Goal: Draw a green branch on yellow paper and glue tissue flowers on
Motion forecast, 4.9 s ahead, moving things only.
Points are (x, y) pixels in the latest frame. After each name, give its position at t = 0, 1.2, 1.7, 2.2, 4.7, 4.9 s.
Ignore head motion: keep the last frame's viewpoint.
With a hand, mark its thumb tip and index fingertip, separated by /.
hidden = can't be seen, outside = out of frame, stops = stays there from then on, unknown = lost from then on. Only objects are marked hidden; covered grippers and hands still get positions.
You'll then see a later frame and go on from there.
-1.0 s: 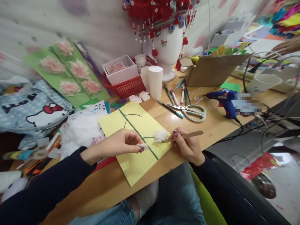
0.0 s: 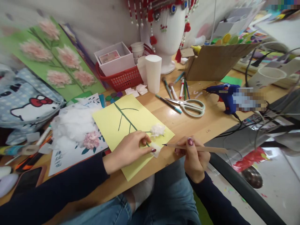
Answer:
pointed wooden stick: (195, 148) (177, 151) (176, 150) (172, 141) (180, 133) (189, 141)
small white tissue piece: (156, 149) (151, 140) hidden hidden hidden hidden
small white tissue piece: hidden hidden hidden hidden (72, 135) (99, 141)
left hand: (153, 148)/(149, 145) (154, 142)/(152, 127) (154, 150)/(151, 123) (154, 150)/(151, 124) (71, 129)/(73, 130) (98, 136)/(99, 136)
right hand: (188, 139)/(177, 147) (165, 144)/(159, 144) (161, 142)/(158, 142) (160, 136)/(157, 138) (175, 124)/(169, 133) (184, 132)/(172, 140)

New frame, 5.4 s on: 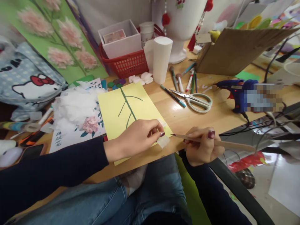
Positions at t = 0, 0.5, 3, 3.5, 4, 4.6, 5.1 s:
pointed wooden stick: (212, 142) (197, 132) hidden hidden (190, 144) (195, 138) hidden
small white tissue piece: (163, 141) (167, 131) hidden hidden hidden hidden hidden
small white tissue piece: hidden hidden (63, 137) (97, 134) (158, 148) (163, 136) (164, 133)
left hand: (160, 134)/(162, 136) (164, 124)/(164, 125) (62, 131)/(62, 130) (87, 131)/(88, 133) (156, 143)/(154, 148) (159, 132)/(157, 135) (162, 128)/(160, 130)
right hand: (208, 132)/(188, 141) (188, 123)/(177, 131) unknown

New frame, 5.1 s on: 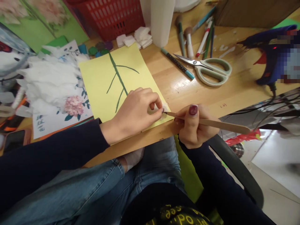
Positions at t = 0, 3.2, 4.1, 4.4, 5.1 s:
pointed wooden stick: hidden (208, 100) (206, 113) (216, 128) (195, 120)
small white tissue piece: hidden (61, 103) (166, 117) (165, 116) hidden
left hand: (161, 107)/(159, 109) (54, 95)/(62, 99) (162, 116)/(161, 120) (167, 111)/(164, 114) (143, 126)/(141, 98)

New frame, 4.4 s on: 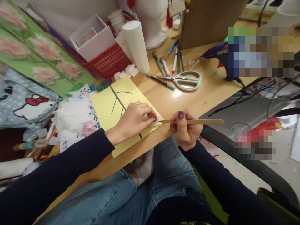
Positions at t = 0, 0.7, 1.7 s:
pointed wooden stick: (191, 122) (177, 120) (174, 125)
left hand: (157, 117)/(155, 120) (143, 135)/(138, 112) (144, 133)/(139, 110)
right hand: (179, 113)/(172, 122) (164, 115)/(160, 119) (162, 119)/(161, 125)

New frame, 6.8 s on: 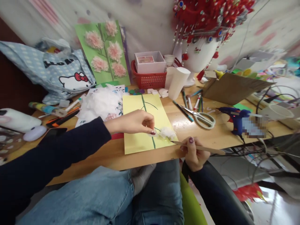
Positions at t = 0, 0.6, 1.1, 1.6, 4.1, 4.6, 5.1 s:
pointed wooden stick: (197, 148) (199, 141) (193, 144) (192, 143) hidden hidden (209, 147)
small white tissue piece: (155, 134) (174, 141) (173, 137) hidden hidden hidden hidden
left hand: (156, 133)/(150, 132) (173, 139)/(171, 138) (171, 133)/(170, 129) (158, 145)/(157, 123) (92, 103)/(91, 100) (89, 108)/(92, 108) (102, 105)/(101, 106)
right hand: (190, 138)/(183, 145) (195, 134)/(186, 140) (187, 137)/(181, 141) (183, 136)/(178, 140) unknown

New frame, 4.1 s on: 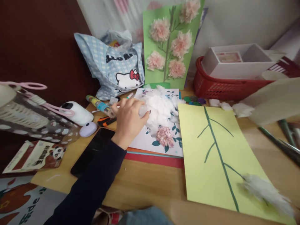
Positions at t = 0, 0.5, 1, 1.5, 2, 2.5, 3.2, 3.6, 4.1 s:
small white tissue piece: hidden hidden (157, 122) outside (298, 220) (294, 217) hidden hidden hidden
left hand: (145, 111)/(143, 107) (139, 116)/(142, 116) (161, 119)/(157, 118) outside (292, 219)/(273, 212) (288, 210)/(274, 205) (249, 208)/(242, 161) (251, 210)/(241, 160) (256, 213)/(242, 161)

